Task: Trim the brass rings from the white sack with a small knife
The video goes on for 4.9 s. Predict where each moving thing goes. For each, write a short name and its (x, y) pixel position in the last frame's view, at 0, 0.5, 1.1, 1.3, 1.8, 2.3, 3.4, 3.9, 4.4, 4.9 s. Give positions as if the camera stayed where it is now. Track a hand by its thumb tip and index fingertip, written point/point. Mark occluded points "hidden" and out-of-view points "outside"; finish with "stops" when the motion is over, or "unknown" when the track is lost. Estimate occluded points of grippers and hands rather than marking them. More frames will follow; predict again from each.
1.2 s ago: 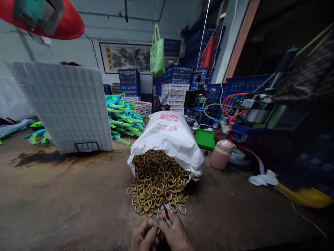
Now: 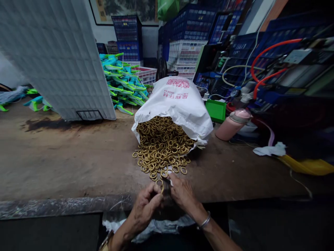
small knife with white-wrapped handle: (169, 181) (169, 171) (168, 181) (168, 175) (170, 181) (164, 183) (177, 169) (167, 176) (166, 175) (162, 184)
left hand: (162, 193)/(161, 199) (157, 184)/(158, 185) (160, 181)/(160, 186) (161, 183)/(162, 191) (157, 181)/(156, 188) (159, 186)/(157, 195) (157, 183)/(157, 186) (157, 180)/(157, 185) (155, 181)/(156, 189) (153, 180)/(152, 187)
right hand: (175, 188)/(167, 181) (174, 174)/(170, 170) (161, 180)/(163, 183) (161, 176)/(162, 184) (164, 179)/(164, 185) (172, 188)/(165, 181) (178, 170)/(177, 168) (159, 177)/(160, 183) (158, 176)/(159, 183) (167, 191)/(158, 186)

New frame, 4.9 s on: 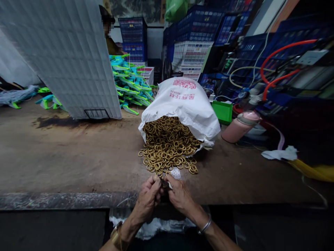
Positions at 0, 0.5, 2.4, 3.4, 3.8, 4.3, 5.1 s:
small knife with white-wrapped handle: (168, 184) (175, 177) hidden (172, 172) (169, 180) (167, 179) (169, 174)
brass ring: hidden hidden (165, 175) (162, 175) (162, 178) (162, 182) hidden
left hand: (160, 179)/(159, 186) (162, 186)/(163, 197) (161, 177)/(165, 177) (161, 174)/(161, 183) (159, 174)/(159, 180) (161, 175)/(159, 183) (156, 175)/(154, 181)
right hand: (173, 191)/(164, 185) (181, 182)/(175, 177) unknown

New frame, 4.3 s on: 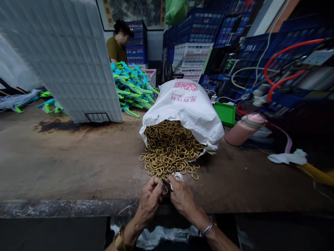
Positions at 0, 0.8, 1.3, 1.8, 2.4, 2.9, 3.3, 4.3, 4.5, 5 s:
small knife with white-wrapped handle: (169, 185) (172, 180) (173, 181) (174, 181) (174, 187) (173, 185) (181, 177) (181, 176) (178, 178) (177, 179)
brass ring: hidden (161, 186) (161, 187) (165, 186) (165, 189) (165, 192) hidden hidden hidden hidden
left hand: (163, 182)/(161, 190) (158, 182)/(156, 187) (160, 184)/(158, 180) (166, 186)/(164, 191) (162, 185)/(161, 190) (164, 193)/(161, 200) (155, 184)/(156, 190) (170, 191)/(171, 189) (168, 187)/(167, 192) (167, 186)/(164, 192)
right hand: (176, 191)/(168, 185) (164, 180)/(164, 185) (164, 181)/(165, 188) (166, 179)/(167, 187) (170, 184)/(168, 189) (178, 191)/(171, 186) (182, 177)/(182, 175) (169, 180)/(170, 183) (167, 180)/(170, 186) (170, 181)/(169, 187)

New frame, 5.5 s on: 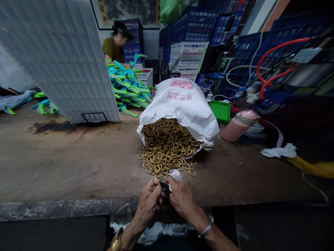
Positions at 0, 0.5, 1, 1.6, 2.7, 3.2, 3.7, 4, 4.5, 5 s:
small knife with white-wrapped handle: (166, 187) (189, 172) (190, 174) (174, 176) (176, 178) (166, 190) (177, 176) (183, 163) (182, 166) (183, 167)
handful of brass rings: hidden hidden (156, 202) hidden hidden hidden hidden (153, 198) (152, 195) (154, 193)
left hand: (164, 183)/(160, 189) (165, 188)/(166, 197) (162, 186)/(164, 185) (163, 186)/(163, 183) (162, 184)/(162, 192) (162, 187)/(159, 193) (159, 185)/(159, 193) (156, 182)/(158, 190) (157, 181)/(157, 184) (161, 177)/(157, 181)
right hand: (175, 195)/(166, 187) (192, 176)/(188, 170) (193, 176)/(190, 173) (165, 184)/(167, 184) (167, 180)/(168, 188) (174, 197)/(165, 189) (181, 180)/(175, 176) (181, 163)/(181, 160) (180, 166)/(180, 167) (179, 167)/(179, 171)

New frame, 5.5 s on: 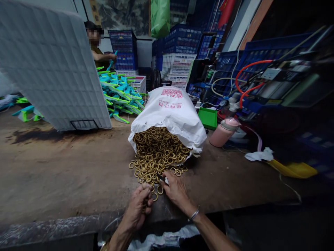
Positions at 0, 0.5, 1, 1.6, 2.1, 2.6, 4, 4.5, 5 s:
small knife with white-wrapped handle: (164, 180) (167, 181) (163, 184) (163, 182) (162, 184) (162, 188) (169, 182) (170, 180) (167, 183)
brass ring: hidden (160, 184) (155, 186) (155, 188) (153, 188) (154, 190) hidden hidden hidden
brass ring: hidden hidden hidden hidden hidden hidden hidden (161, 189) (155, 196)
left hand: (151, 187)/(149, 189) (153, 183)/(152, 181) (154, 185)/(154, 191) (153, 188)/(153, 195) (154, 188)/(153, 194) (152, 188)/(152, 192) (148, 191)/(148, 189) (148, 193)/(146, 194) (156, 198)/(158, 197)
right hand: (163, 181)/(163, 179) (164, 180)/(162, 181) (156, 182)/(159, 188) (156, 181)/(157, 187) (153, 183)/(156, 190) (160, 188)/(158, 191) (169, 184)/(170, 183) (162, 185)/(162, 185) (156, 188)/(159, 191)

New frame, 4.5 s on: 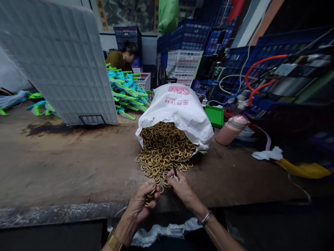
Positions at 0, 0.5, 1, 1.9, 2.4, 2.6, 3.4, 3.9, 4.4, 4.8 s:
small knife with white-wrapped handle: (176, 174) (174, 176) (171, 180) (168, 191) (166, 186) (159, 190) (159, 190) (167, 185) (170, 182) (172, 179)
brass ring: (167, 182) (163, 187) (163, 189) (164, 194) (157, 222) hidden hidden hidden hidden hidden
handful of brass rings: (150, 197) hidden hidden hidden (150, 233) (142, 237) hidden hidden hidden hidden
brass ring: hidden hidden hidden hidden hidden (157, 182) (157, 182) (157, 182) (161, 188) (162, 188)
left hand: (156, 184)/(153, 185) (163, 189)/(165, 189) (165, 188)/(164, 193) (167, 188)/(164, 193) (159, 224)/(157, 227) (150, 220)/(149, 225) (153, 221)/(154, 227) (158, 188)/(157, 184) (163, 188)/(164, 192) (165, 187)/(164, 194)
right hand: (168, 178)/(169, 178) (164, 180)/(165, 184) (163, 181)/(166, 188) (176, 198)/(166, 190) (173, 190)/(166, 185) (163, 194)/(159, 188) (166, 193)/(161, 186) (167, 188)/(164, 189) unknown

